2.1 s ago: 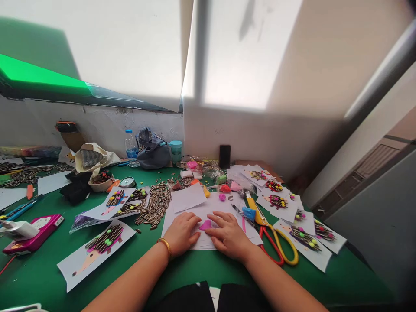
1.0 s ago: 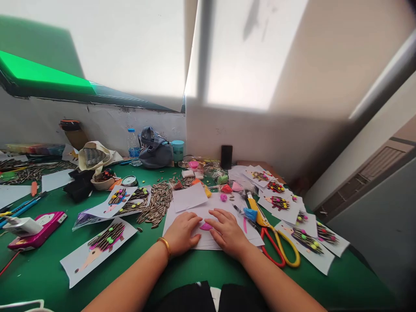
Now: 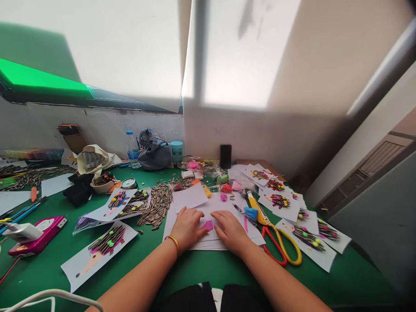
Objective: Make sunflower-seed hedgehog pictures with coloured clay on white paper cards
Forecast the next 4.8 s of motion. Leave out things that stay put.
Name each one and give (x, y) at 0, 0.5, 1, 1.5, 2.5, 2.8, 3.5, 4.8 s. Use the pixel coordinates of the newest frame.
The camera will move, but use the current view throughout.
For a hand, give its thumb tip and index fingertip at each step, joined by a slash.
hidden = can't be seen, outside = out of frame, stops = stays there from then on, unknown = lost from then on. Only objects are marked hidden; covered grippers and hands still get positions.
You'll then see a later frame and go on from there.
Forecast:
left hand: (208, 231)/(204, 220) (206, 228)/(204, 218) (202, 233)/(203, 221) (201, 233)/(203, 222) (198, 234)/(204, 228) (198, 234)/(203, 230) (198, 232)/(206, 229) (202, 233)/(211, 230)
right hand: (217, 225)/(211, 215) (217, 230)/(208, 225) (212, 235)/(205, 229) (208, 240)/(201, 231) (209, 242)/(202, 235) (208, 244)/(200, 233) (216, 227)/(209, 223) (215, 230)/(207, 223)

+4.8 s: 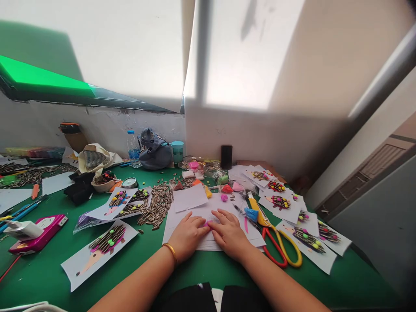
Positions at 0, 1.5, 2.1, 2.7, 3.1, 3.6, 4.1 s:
left hand: (202, 233)/(211, 230) (201, 232)/(210, 230) (197, 229)/(207, 224) (199, 228)/(207, 219) stops
right hand: (215, 231)/(208, 224) (212, 232)/(206, 220) (214, 234)/(207, 228) (210, 238)/(202, 229) (214, 233)/(206, 224) (207, 230)/(205, 209) (205, 227)/(200, 208)

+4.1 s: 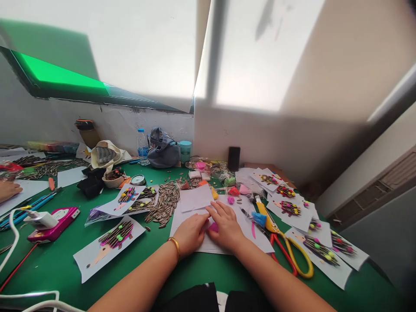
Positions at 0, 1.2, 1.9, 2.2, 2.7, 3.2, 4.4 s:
left hand: (202, 231)/(211, 218) (208, 237)/(211, 219) (207, 234)/(215, 228) (208, 234)/(216, 233) (205, 233)/(216, 230) (208, 239)/(215, 224) (208, 242)/(215, 218)
right hand: (211, 228)/(206, 209) (208, 228)/(209, 207) (225, 220)/(221, 208) (227, 219)/(222, 208) (227, 219)/(222, 208) (227, 218)/(221, 208) (224, 201)/(225, 199)

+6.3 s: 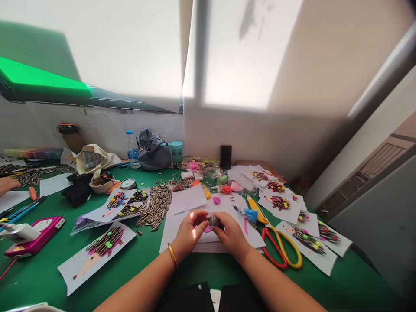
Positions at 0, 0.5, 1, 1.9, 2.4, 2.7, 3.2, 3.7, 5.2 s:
small bag of dark clay: (214, 221) (213, 224) (212, 224) (212, 224) (227, 213) stops
left hand: (209, 222)/(207, 216) (208, 224)/(210, 221) (205, 220)/(206, 223) (206, 221)/(207, 221) (201, 215)/(203, 216) (203, 216)/(200, 219) (198, 214)/(197, 221) (202, 217)/(201, 222) (205, 220)/(202, 224)
right hand: (212, 226)/(210, 215) (211, 228)/(208, 223) (212, 228)/(208, 223) (212, 227)/(208, 222) (225, 217)/(222, 210) (225, 213)/(223, 209) (225, 211)/(224, 208) (224, 213)/(222, 212) (224, 212)/(223, 211)

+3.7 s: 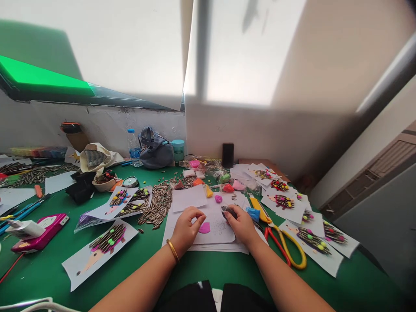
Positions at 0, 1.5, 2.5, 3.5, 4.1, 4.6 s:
small bag of dark clay: (229, 211) (230, 210) (229, 210) (229, 210) (225, 214) (215, 223)
left hand: (204, 216)/(203, 220) (207, 219)/(204, 222) (203, 221)/(207, 222) (198, 225)/(208, 224) (203, 220)/(207, 215) (211, 223)/(210, 223)
right hand: (226, 212)/(224, 210) (226, 211)/(225, 210) (226, 211)/(224, 209) (226, 212)/(224, 209) (225, 217)/(221, 210) (216, 225)/(211, 219)

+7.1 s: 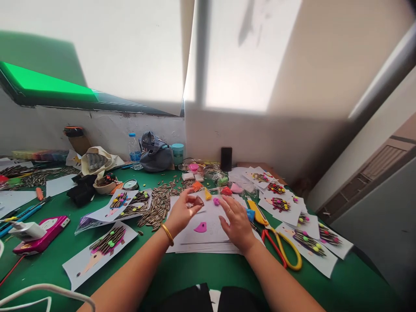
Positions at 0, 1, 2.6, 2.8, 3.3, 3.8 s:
flat pink clay piece: (202, 228) (202, 228) (210, 184) (201, 213) (202, 219) (204, 225)
white card with pink hedgehog head: (208, 228) (200, 229) (215, 186) (205, 214) (206, 218) (207, 224)
blank white card: (186, 205) (189, 204) (206, 217) (208, 226) (210, 236) hidden
sunflower seeds: (197, 200) (214, 218) (236, 188) (219, 207) (219, 206) (226, 204)
left hand: (200, 205)/(194, 189) (184, 213)/(187, 214) (212, 235)/(209, 233) (202, 225)/(201, 227) (200, 233)/(198, 205) (200, 238)/(201, 207)
right hand: (222, 216)/(218, 202) (216, 221)/(214, 221) (240, 193)/(231, 189) (221, 208)/(217, 208) (221, 208)/(218, 207) (225, 206)/(224, 209)

